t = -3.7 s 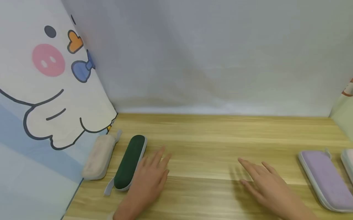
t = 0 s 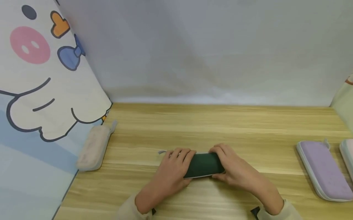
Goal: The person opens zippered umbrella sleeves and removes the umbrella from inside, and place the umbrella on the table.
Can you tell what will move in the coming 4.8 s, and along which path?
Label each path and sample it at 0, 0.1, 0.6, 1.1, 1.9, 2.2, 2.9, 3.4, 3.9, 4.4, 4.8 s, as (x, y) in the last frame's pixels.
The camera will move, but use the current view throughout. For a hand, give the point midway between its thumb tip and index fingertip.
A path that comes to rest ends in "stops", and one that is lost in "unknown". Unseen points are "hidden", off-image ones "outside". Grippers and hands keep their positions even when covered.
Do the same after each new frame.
dark green zippered umbrella case: (199, 166) (199, 165) (200, 163) (200, 163) (200, 162) (200, 163) (200, 163) (200, 163) (200, 162) (205, 159) (205, 158)
left hand: (191, 162) (189, 162) (183, 160) (178, 156) (173, 147) (175, 145) (175, 150) (174, 150) (172, 149) (171, 150) (170, 151)
right hand: (206, 161) (208, 161) (212, 160) (210, 158) (210, 158) (210, 159) (200, 159) (201, 160) (202, 158) (207, 156) (207, 154)

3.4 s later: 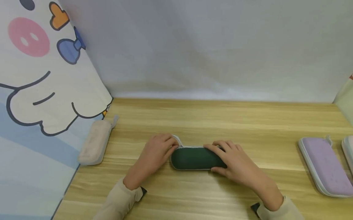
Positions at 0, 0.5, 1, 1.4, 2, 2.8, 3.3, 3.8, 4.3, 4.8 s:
dark green zippered umbrella case: (202, 158) (203, 157) (207, 154) (208, 153) (208, 152) (208, 151) (207, 151) (204, 152) (203, 154) (204, 156)
left hand: (176, 145) (174, 145) (173, 145) (172, 147) (172, 150) (179, 155) (182, 156) (186, 158) (185, 156) (184, 153)
right hand: (203, 155) (205, 153) (209, 151) (209, 149) (209, 148) (210, 147) (209, 147) (207, 149) (204, 151) (204, 157)

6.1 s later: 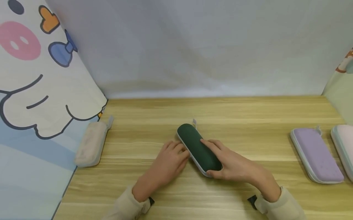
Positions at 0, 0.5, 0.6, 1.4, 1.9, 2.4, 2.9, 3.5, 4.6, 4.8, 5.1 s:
dark green zippered umbrella case: (199, 150) (199, 148) (199, 147) (201, 147) (204, 150) (205, 150) (210, 154) (211, 154) (213, 150) stops
left hand: (186, 155) (190, 160) (191, 161) (192, 163) (188, 161) (189, 160) (187, 157) (184, 154) (182, 153) stops
right hand: (199, 152) (199, 150) (199, 150) (200, 153) (201, 159) (204, 159) (200, 161) (200, 158) (202, 152) (202, 150) (203, 149)

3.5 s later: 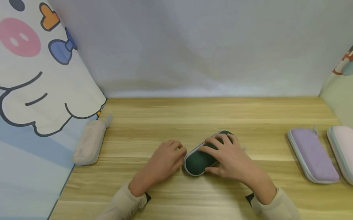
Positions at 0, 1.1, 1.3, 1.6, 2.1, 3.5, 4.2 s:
left hand: (183, 153) (180, 152) (180, 152) (180, 153) (178, 156) (182, 162) (180, 157)
right hand: (198, 157) (200, 151) (201, 149) (201, 148) (200, 148) (199, 148) (215, 146)

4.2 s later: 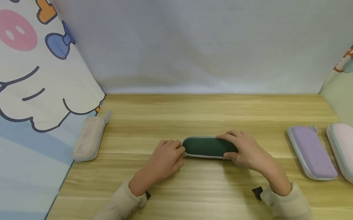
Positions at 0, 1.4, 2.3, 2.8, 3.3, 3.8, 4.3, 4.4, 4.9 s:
dark green zippered umbrella case: (212, 147) (202, 148) (197, 148) (195, 148) (195, 149) (194, 150) (195, 149) (196, 150) (202, 150)
left hand: (180, 154) (187, 157) (189, 160) (192, 162) (193, 163) (194, 165) (188, 156) (186, 152) (184, 144)
right hand: (215, 144) (205, 146) (200, 146) (198, 147) (198, 146) (198, 147) (201, 148) (203, 149) (210, 147)

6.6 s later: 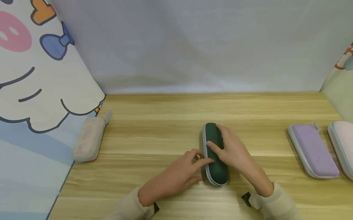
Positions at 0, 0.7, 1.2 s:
right hand: (209, 131) (212, 130) (216, 127)

